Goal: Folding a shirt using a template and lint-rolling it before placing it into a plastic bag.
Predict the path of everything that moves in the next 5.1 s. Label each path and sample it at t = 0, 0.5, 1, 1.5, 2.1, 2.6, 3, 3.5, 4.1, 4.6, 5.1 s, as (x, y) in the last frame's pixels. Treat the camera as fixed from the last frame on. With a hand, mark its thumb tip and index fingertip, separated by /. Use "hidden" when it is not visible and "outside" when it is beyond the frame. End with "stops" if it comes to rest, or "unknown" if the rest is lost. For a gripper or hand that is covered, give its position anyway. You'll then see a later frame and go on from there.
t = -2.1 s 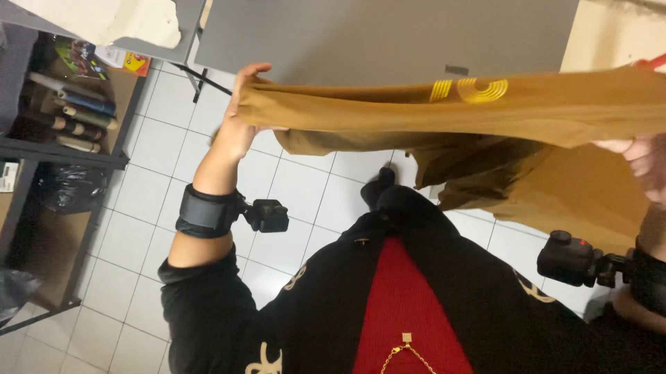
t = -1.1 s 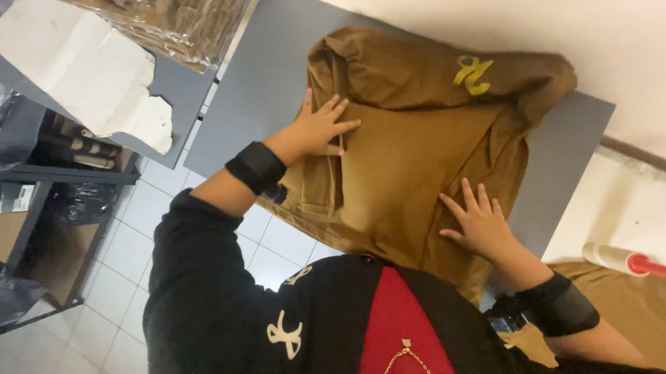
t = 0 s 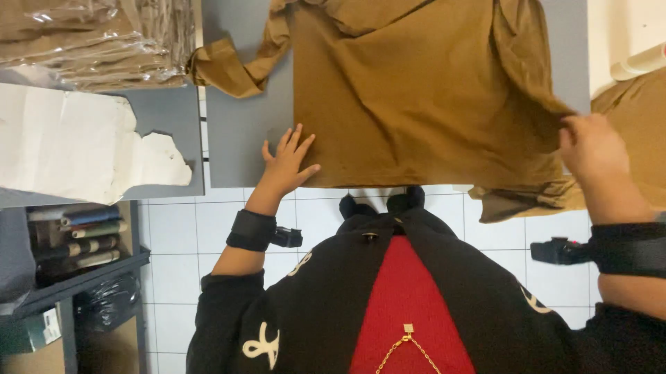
brown long-sleeved printed shirt: (406, 83) (400, 81) (387, 77) (381, 83) (387, 98) (386, 97) (387, 91) (386, 90) (387, 92) (368, 79) (357, 75)
lint roller with red handle: (642, 61) (642, 61) outside (489, 112) (364, 148) (515, 124) (349, 158) (502, 115) (372, 137) (410, 121) (375, 128)
left hand: (318, 168)/(314, 136) (291, 168)/(282, 132) (279, 161)/(270, 124) (277, 166)/(261, 129) (292, 173)/(279, 134) (304, 167)/(289, 124) (303, 165)/(286, 122) (300, 169)/(285, 125) (295, 158)/(277, 123) (288, 154)/(274, 124) (285, 154)/(273, 125)
right hand: (564, 133)/(569, 127) outside/(655, 8) outside (499, 143)/(510, 129) (398, 174)/(390, 157) (501, 151)/(516, 130) (383, 187)/(363, 167) (483, 150)/(497, 130) (393, 168)/(389, 150) (424, 153)/(431, 130) (394, 157)/(398, 135)

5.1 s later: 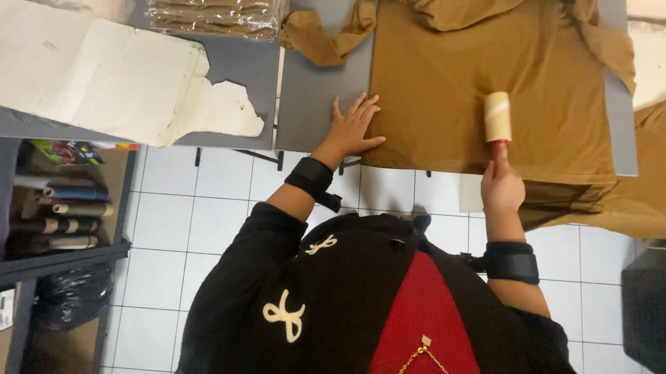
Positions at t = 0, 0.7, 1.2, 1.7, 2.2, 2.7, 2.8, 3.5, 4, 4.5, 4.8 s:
brown long-sleeved printed shirt: (484, 75) (490, 82) (490, 89) (492, 94) (493, 97) (484, 98) (491, 97) (495, 94) (506, 97) (501, 102) (503, 108)
lint roller with red handle: (498, 125) (461, 125) (451, 127) (426, 130) (499, 122) (591, 132) (576, 129) (605, 128) (485, 136) (485, 148) (562, 143)
left hand: (383, 140)/(376, 111) (382, 163)/(379, 106) (381, 164)/(378, 105) (382, 163)/(380, 104) (387, 154)/(380, 106) (386, 132)/(380, 110) (387, 131)/(380, 110) (389, 134)/(383, 114) (395, 133)/(389, 112) stops
right hand: (491, 163)/(501, 142) (462, 165)/(467, 143) (456, 164)/(455, 146) (441, 170)/(436, 150) (497, 160)/(506, 139) (565, 167)/(583, 149) (556, 167)/(573, 147) (584, 165)/(602, 148) (499, 172)/(499, 156) (504, 181)/(508, 162) (552, 182)/(565, 162)

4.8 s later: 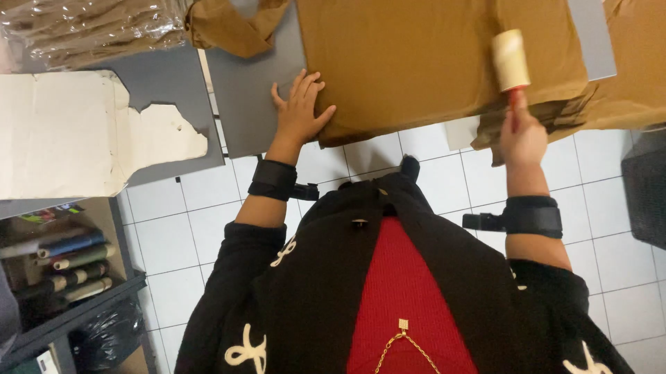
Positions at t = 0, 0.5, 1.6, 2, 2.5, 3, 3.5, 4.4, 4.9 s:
brown long-sleeved printed shirt: (437, 47) (431, 39) (345, 46) (345, 34) (364, 31) (355, 35) (353, 38) (382, 49) (385, 53)
lint roller with red handle: (512, 69) (566, 56) (447, 45) (454, 39) (476, 44) (304, 88) (335, 55) (455, 91) (440, 106)
left hand: (332, 108)/(320, 86) (323, 109)/(316, 98) (265, 143)/(235, 121) (266, 138)/(237, 117) (268, 131)/(241, 103) (277, 132)/(251, 105) (275, 130)/(248, 101) (286, 125)/(260, 99) (287, 125)/(264, 100)
right hand: (509, 114)/(519, 89) (553, 100)/(570, 74) (461, 71)/(470, 42) (472, 61)/(478, 45) (487, 73)/(500, 62) (337, 107)/(334, 98) (353, 88)/(354, 74) (457, 126)/(466, 114) (453, 135)/(459, 122)

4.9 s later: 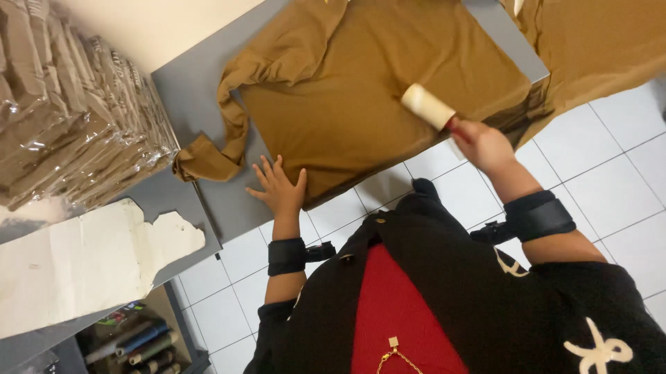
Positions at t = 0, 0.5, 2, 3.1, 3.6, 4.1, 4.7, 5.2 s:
brown long-sleeved printed shirt: (369, 83) (370, 82) (367, 73) hidden hidden outside (365, 22) (372, 48)
lint roller with red handle: (435, 111) (440, 70) outside hidden hidden (408, 32) (402, 39) (481, 67)
left hand: (303, 172)/(278, 158) (305, 175)/(280, 158) (282, 144)/(267, 117) unknown
right hand: (456, 133)/(459, 119) (451, 101)/(455, 89) outside unknown

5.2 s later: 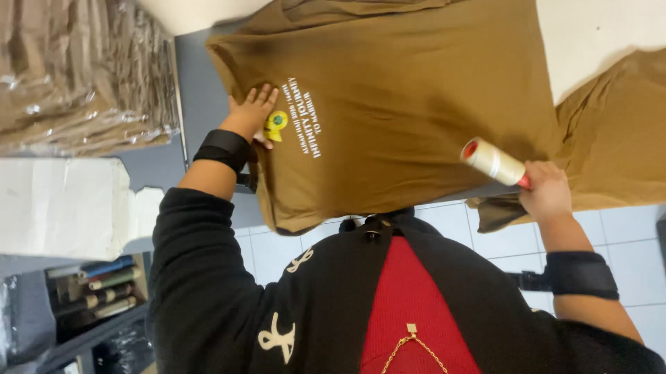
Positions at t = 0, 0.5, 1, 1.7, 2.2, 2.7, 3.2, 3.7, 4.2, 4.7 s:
brown long-sleeved printed shirt: (401, 109) (381, 122) (389, 132) (395, 132) (393, 128) (392, 127) (394, 140) (390, 138) (391, 134) (390, 126)
lint roller with red handle: (497, 165) (510, 181) (382, 177) (376, 157) (399, 129) (383, 126) (384, 164) (510, 146) (526, 135) (378, 139)
left hand: (267, 154)/(275, 91) (239, 146)/(246, 108) (275, 205)/(256, 172) (275, 237)/(261, 181) (277, 228)/(259, 185) (276, 219)/(257, 182) (277, 215)/(259, 179) (281, 213)/(266, 176) (276, 219)/(258, 184) (271, 227)/(255, 190)
right hand: (526, 186)/(523, 166) (514, 207)/(517, 200) (404, 208)/(403, 192) (402, 188)/(395, 176) (403, 162)/(404, 146) (399, 157)/(395, 146) (412, 193)/(407, 182) (511, 181)/(510, 173) (511, 169)/(514, 164) (400, 165)/(395, 158)

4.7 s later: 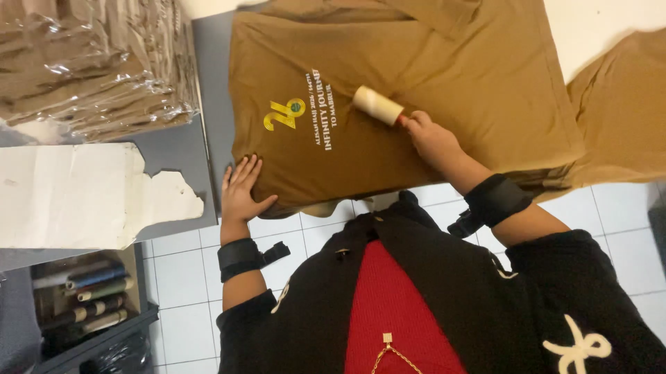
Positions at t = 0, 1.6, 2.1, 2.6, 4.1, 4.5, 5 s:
brown long-sleeved printed shirt: (395, 99) (341, 152) stops
lint roller with red handle: (384, 108) hidden (564, 94) (564, 94) (564, 94) (564, 94) hidden
white cardboard folding template: (75, 197) (75, 197) (75, 197) (130, 259) (306, 193) (309, 179) (292, 171)
left hand: (276, 198)/(260, 160) (241, 201)/(235, 187) (200, 235)/(174, 217) (255, 269)/(226, 249) (224, 240)/(241, 211) (236, 231)/(240, 199) (257, 223)/(227, 188)

